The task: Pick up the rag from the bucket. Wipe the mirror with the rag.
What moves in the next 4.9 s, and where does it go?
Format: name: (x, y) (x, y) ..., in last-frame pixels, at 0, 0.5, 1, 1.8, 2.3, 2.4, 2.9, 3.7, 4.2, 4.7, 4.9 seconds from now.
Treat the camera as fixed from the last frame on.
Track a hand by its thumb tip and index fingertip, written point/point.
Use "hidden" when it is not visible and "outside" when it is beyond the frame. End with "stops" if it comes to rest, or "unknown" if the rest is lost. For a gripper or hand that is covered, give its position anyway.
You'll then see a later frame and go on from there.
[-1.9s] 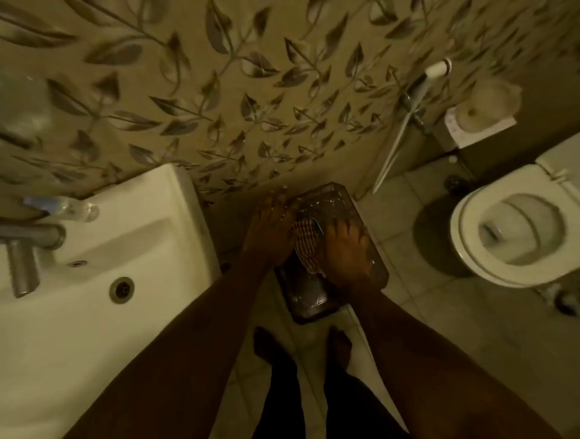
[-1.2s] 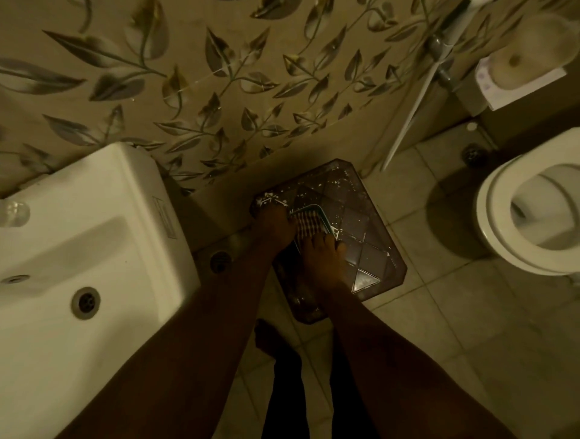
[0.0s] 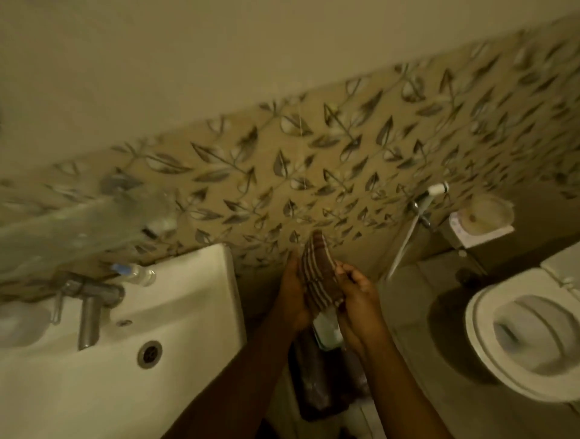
striped brown and white rag: (319, 273) (219, 131) outside hidden hidden hidden hidden hidden hidden hidden hidden
left hand: (297, 252)/(325, 260) (205, 83)/(203, 73) outside unknown
right hand: (335, 271)/(328, 267) (217, 92)/(223, 84) outside unknown

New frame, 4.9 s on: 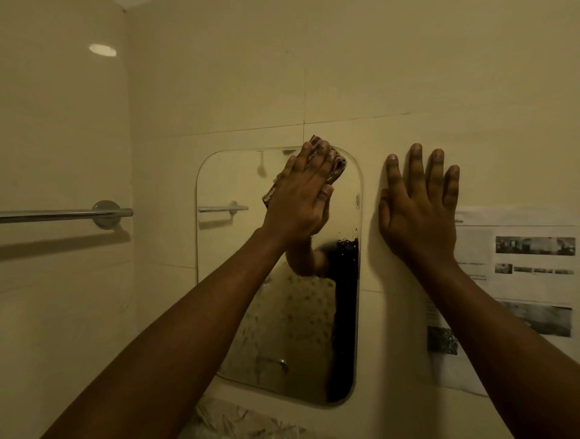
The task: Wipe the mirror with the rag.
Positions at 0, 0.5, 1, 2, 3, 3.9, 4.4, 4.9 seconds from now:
striped brown and white rag: (312, 168) (321, 189) (327, 226) (317, 250) (297, 214) (271, 183) (233, 180) (214, 252)
left hand: (325, 186)/(327, 148) (343, 217)/(341, 173) (351, 267)/(356, 218) (333, 287)/(348, 247) (310, 265)/(319, 213) (286, 209)/(277, 166) (245, 181)/(218, 154) (227, 250)/(196, 227)
right hand: (388, 193)/(403, 153) (369, 204)/(370, 166) (366, 207)/(366, 169) (370, 205)/(368, 168) (371, 205)/(368, 168) (370, 206)/(369, 168) (370, 207)/(366, 170) (369, 209)/(363, 171)

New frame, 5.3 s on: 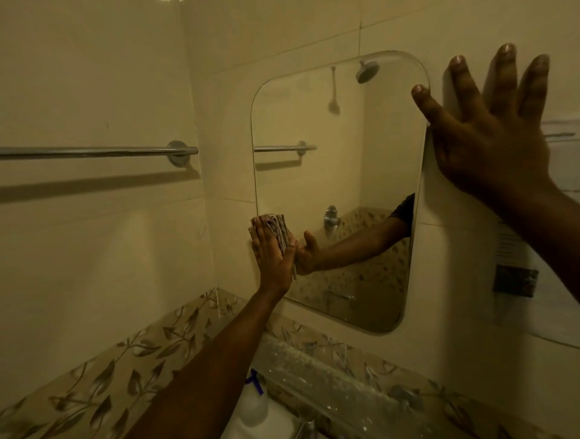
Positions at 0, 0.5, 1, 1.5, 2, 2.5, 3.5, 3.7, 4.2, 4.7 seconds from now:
striped brown and white rag: (276, 237) (311, 234) (387, 221) (362, 296) (306, 290) (273, 224) (368, 76) (386, 78) (387, 111) (384, 158)
left hand: (291, 239)/(261, 220) (340, 256)/(307, 217) (415, 273)/(409, 212) (377, 341)/(388, 297) (323, 324)/(324, 285) (283, 223)/(256, 205) (411, 99)/(385, 44) (427, 116)/(411, 52) (423, 154)/(413, 90) (413, 209)/(414, 146)
right hand: (433, 125)/(431, 79) (435, 124)/(433, 77) (435, 124)/(434, 76) (436, 123)/(433, 77) (435, 124)/(433, 78) (436, 126)/(434, 78) (432, 127)/(436, 78) (428, 128)/(436, 77) (437, 125)/(453, 88) (432, 130)/(441, 79)

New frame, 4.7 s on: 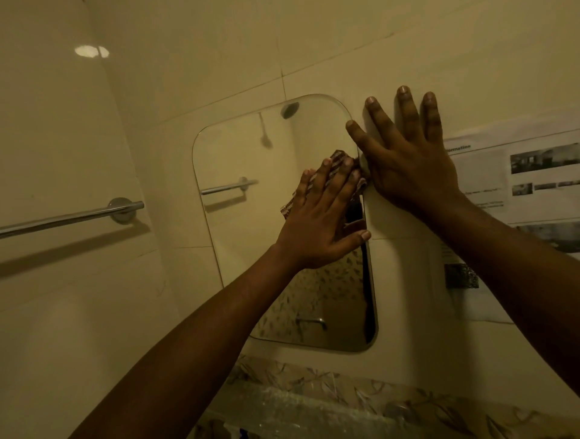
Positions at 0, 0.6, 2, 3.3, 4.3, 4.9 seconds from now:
striped brown and white rag: (327, 186) (336, 238) (342, 316) (304, 217) (286, 169) (288, 275)
left hand: (363, 227)/(350, 172) (366, 285)/(361, 230) (364, 363)/(369, 314) (314, 255)/(331, 215) (305, 212)/(301, 161) (312, 298)/(289, 262)

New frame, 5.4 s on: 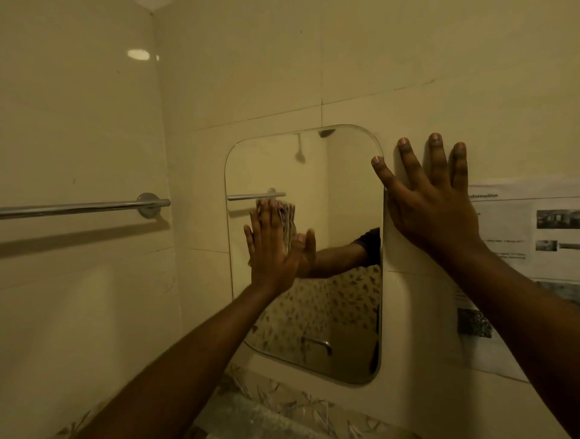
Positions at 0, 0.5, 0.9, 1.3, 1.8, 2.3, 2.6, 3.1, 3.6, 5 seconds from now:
striped brown and white rag: (281, 224) (263, 158) (257, 223) (258, 335) (253, 280) (242, 167) (255, 194) (274, 318) (297, 349) (254, 322)
left hand: (297, 233)/(270, 204) (278, 164)/(251, 137) (273, 228)/(244, 203) (279, 345)/(248, 315) (268, 288)/(242, 261) (257, 160)/(229, 140) (271, 202)/(243, 174) (296, 337)/(269, 300) (331, 380)/(294, 333) (260, 322)/(235, 305)

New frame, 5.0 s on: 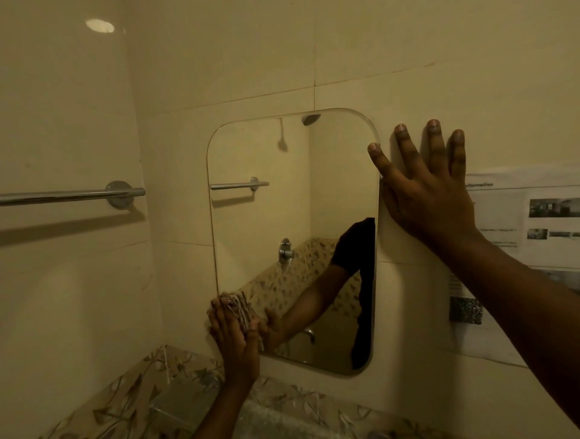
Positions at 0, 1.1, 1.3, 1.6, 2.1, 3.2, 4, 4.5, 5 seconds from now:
striped brown and white rag: (241, 317) (318, 125) (336, 135) (344, 168) (338, 246) (261, 149) (343, 282) (333, 348) (261, 324)
left hand: (248, 317)/(220, 300) (354, 152)/(332, 99) (371, 171)/(354, 114) (375, 214)/(368, 155) (360, 297)/(365, 243) (286, 141)/(248, 125) (378, 320)/(358, 269) (357, 393)/(347, 340) (277, 332)/(249, 312)
right hand: (385, 177)/(383, 138) (383, 179)/(384, 138) (381, 180)/(386, 140) (391, 175)/(401, 132) (394, 178)/(385, 137) stops

